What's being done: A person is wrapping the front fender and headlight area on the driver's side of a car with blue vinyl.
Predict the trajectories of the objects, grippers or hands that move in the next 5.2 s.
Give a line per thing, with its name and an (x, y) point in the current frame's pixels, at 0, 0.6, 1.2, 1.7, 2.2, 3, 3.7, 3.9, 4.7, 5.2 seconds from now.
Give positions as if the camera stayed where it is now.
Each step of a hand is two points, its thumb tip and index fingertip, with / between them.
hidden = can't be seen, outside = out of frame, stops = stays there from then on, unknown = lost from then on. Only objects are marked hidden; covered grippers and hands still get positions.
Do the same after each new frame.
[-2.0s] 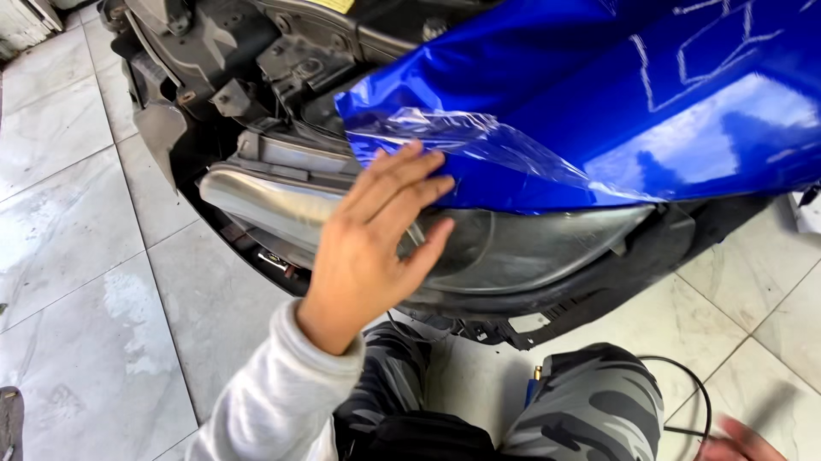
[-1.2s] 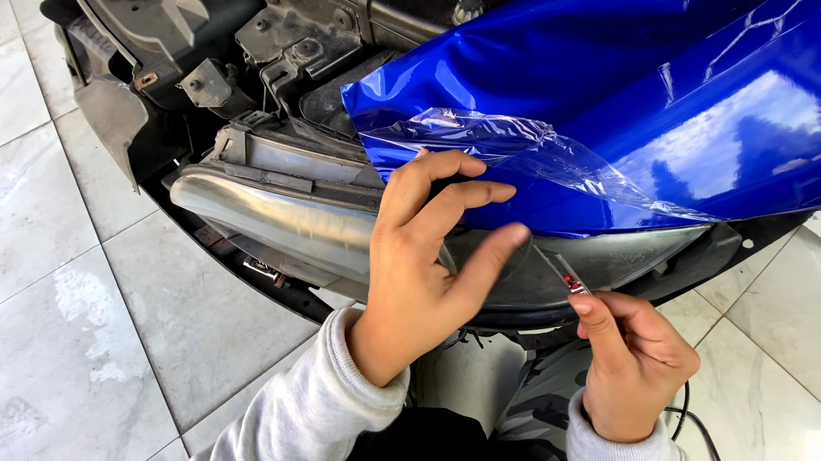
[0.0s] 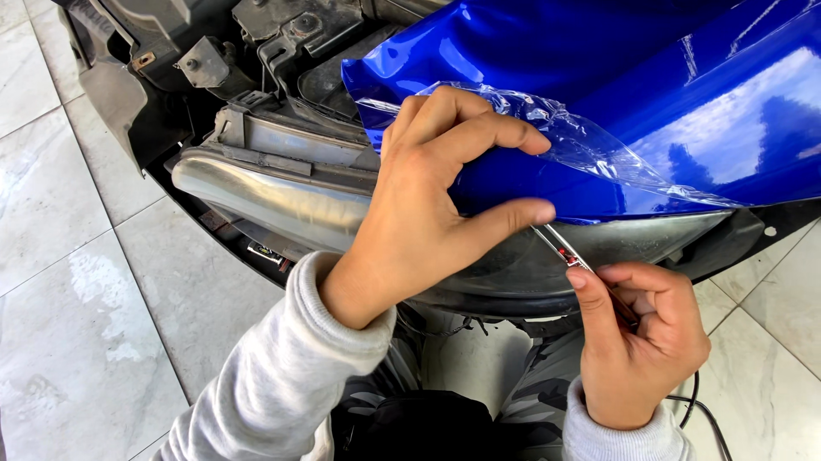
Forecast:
metal utility knife with red slider: (572, 260) (574, 259) (574, 262) (575, 260) (577, 260) (582, 260) (581, 257) (581, 259) (711, 284) (634, 293)
left hand: (548, 200)/(540, 146) (563, 217)/(544, 146) (546, 211)/(547, 146) (540, 207)/(548, 146) (498, 150)/(538, 138) (537, 205)/(533, 145) (521, 200)/(533, 136) (507, 204)/(535, 140) (522, 212)/(503, 207) (464, 181)/(495, 174)
right hand: (578, 265)/(607, 274) (576, 262)/(607, 274) (576, 260)/(605, 273) (574, 259)/(603, 272) (579, 258)/(611, 267) (583, 259)/(607, 264) (579, 258)/(608, 265) (586, 259)/(603, 267) (722, 289)/(732, 295) (646, 297)/(659, 291)

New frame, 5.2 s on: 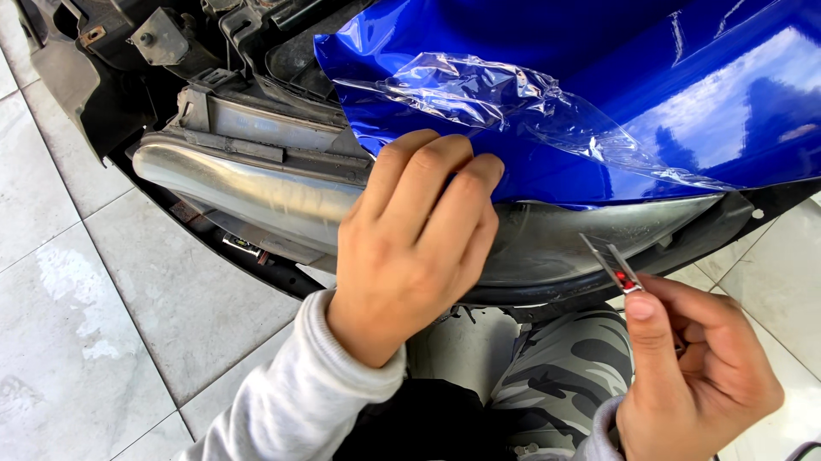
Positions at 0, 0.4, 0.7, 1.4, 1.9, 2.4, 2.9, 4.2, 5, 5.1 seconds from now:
metal utility knife with red slider: (629, 284) (577, 255) (576, 252) (573, 256) (582, 265) (605, 276) (604, 264) stops
left hand: (452, 170)/(486, 162) (502, 209)/(500, 205) (499, 202)/(502, 203) (498, 203)/(493, 199) (512, 204)/(493, 193) (518, 200)/(513, 200) (527, 208)/(515, 204) (526, 195)/(520, 197) stops
right hand: (641, 289)/(654, 282) (583, 258)/(599, 250) (584, 255)/(601, 252) (582, 256)/(599, 256) (588, 275)/(605, 268) (612, 280)/(633, 271) (603, 269)/(621, 257) (600, 266)/(616, 255) (598, 264)/(620, 259) (603, 267)/(621, 259)

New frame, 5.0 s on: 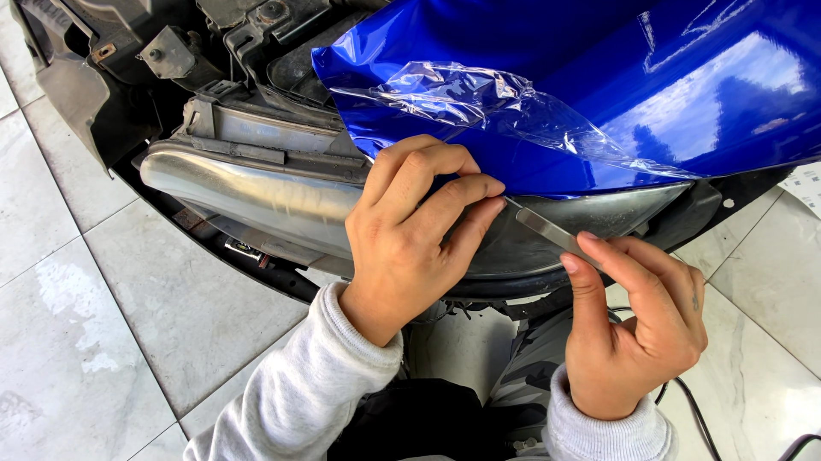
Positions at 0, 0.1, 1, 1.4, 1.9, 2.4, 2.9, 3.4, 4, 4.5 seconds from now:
metal utility knife with red slider: (573, 245) (574, 246) (670, 282) (608, 262) (561, 240) (532, 193) (484, 268) (476, 272) (484, 251) (479, 251)
glossy blue vinyl wrap sheet: (575, 82) (574, 82) (584, 80) (568, 84) (568, 84) (568, 84) (550, 85) (543, 78) (536, 61) (560, 61)
left hand: (498, 181)/(495, 183) (500, 182)/(494, 183) (489, 192)/(493, 204) (484, 259)/(486, 227) (490, 209)/(487, 146) (482, 199)/(472, 153) (354, 237)/(316, 193) (331, 211)/(314, 176) (330, 172)/(347, 161) (389, 227)/(395, 198)
right hand: (574, 246)/(593, 241) (578, 248)/(594, 240) (686, 294)/(686, 267) (633, 277)/(608, 266) (552, 248)/(572, 227) (500, 192)/(530, 155) (486, 197)/(486, 196) (495, 190)/(475, 193) (485, 185)/(496, 191) (480, 182)/(492, 192)

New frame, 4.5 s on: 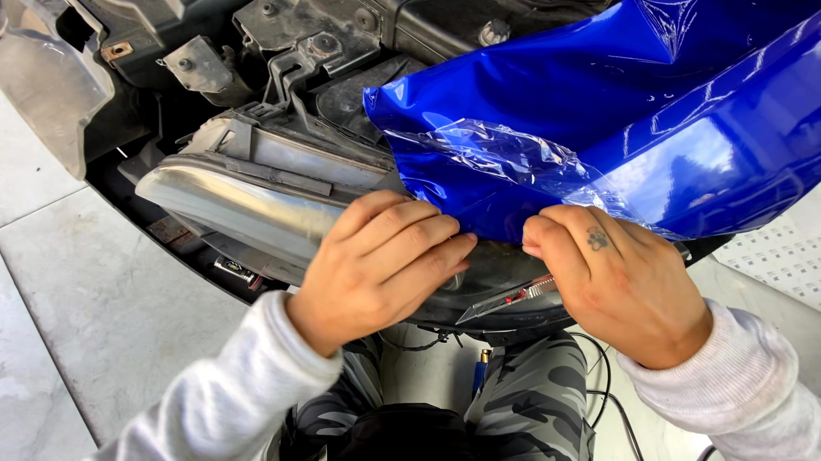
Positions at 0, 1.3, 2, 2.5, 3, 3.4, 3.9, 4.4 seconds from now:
metal utility knife with red slider: (526, 293) (556, 315) (536, 303) (549, 299) (535, 307) (527, 313) (545, 304) (560, 300)
glossy blue vinyl wrap sheet: (597, 134) (600, 128) (585, 124) (592, 123) (577, 135) (563, 133) (567, 128) (571, 126)
left hand: (470, 272)/(474, 245) (511, 247)/(508, 243) (517, 231)/(520, 237) (516, 244)/(524, 234) (443, 254)/(453, 239) (495, 253)/(492, 243) (497, 232)/(498, 242) (520, 223)/(525, 233)
right hand: (532, 232)/(539, 241) (536, 238)/(536, 230) (543, 226)/(545, 235) (560, 226)/(550, 231) (531, 231)/(515, 230) (505, 245)/(519, 243) (517, 235)/(524, 228) (552, 220)/(558, 236)

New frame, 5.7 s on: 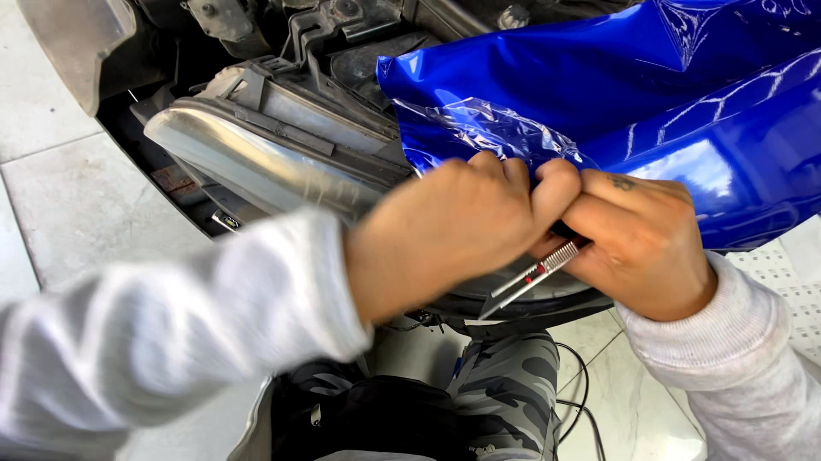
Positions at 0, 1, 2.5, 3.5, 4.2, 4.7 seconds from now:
metal utility knife with red slider: (541, 269) (553, 274) (543, 248) (583, 283) (573, 337) (536, 328)
glossy blue vinyl wrap sheet: (597, 122) (621, 129) (621, 129) (621, 129) (625, 131) (644, 141)
left hand: (545, 205)/(515, 154) (512, 204)/(521, 181) (516, 191)/(533, 142) (534, 203)/(535, 210) (434, 166)/(422, 202) (426, 155)/(387, 192)
right hand: (518, 244)/(561, 213) (546, 297)/(562, 249) (556, 275)/(562, 248) (574, 293)/(600, 273) (575, 344)/(551, 344) (555, 342)/(513, 343)

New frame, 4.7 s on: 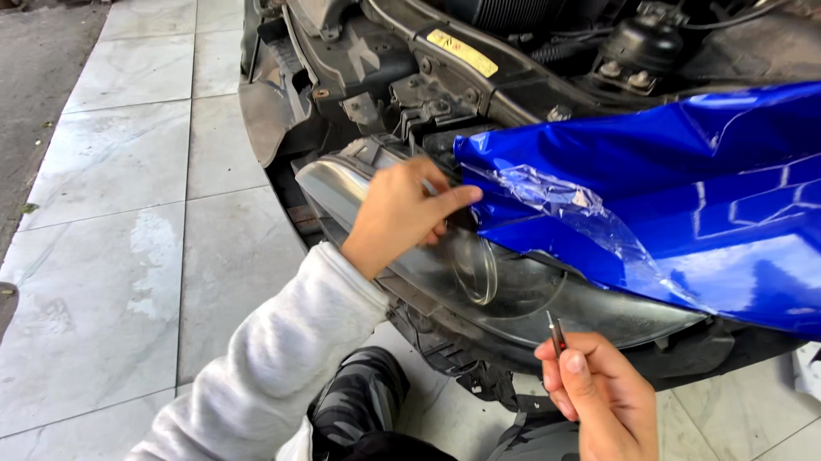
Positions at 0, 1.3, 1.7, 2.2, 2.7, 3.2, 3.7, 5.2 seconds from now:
metal utility knife with red slider: (559, 346) (718, 306) (719, 323) (607, 346) (643, 350) (690, 355) (650, 380) (673, 242)
glossy blue vinyl wrap sheet: (654, 199) (705, 180) (754, 173) (729, 194) (711, 181) (771, 162) (754, 213) (756, 165)
left hand: (480, 195)/(450, 221) (530, 171)/(506, 143) (537, 191)/(509, 193) (518, 217)/(522, 207) (460, 224)/(458, 176) (493, 209)/(506, 225) (517, 224)/(537, 230) (653, 155)/(714, 142)
right hand: (573, 357)/(540, 360) (661, 253)/(688, 296) (644, 270)/(683, 321) (535, 297)/(566, 323) (531, 272)/(575, 251) (605, 303)/(621, 286) (571, 333)/(600, 318) (623, 230)/(623, 229)

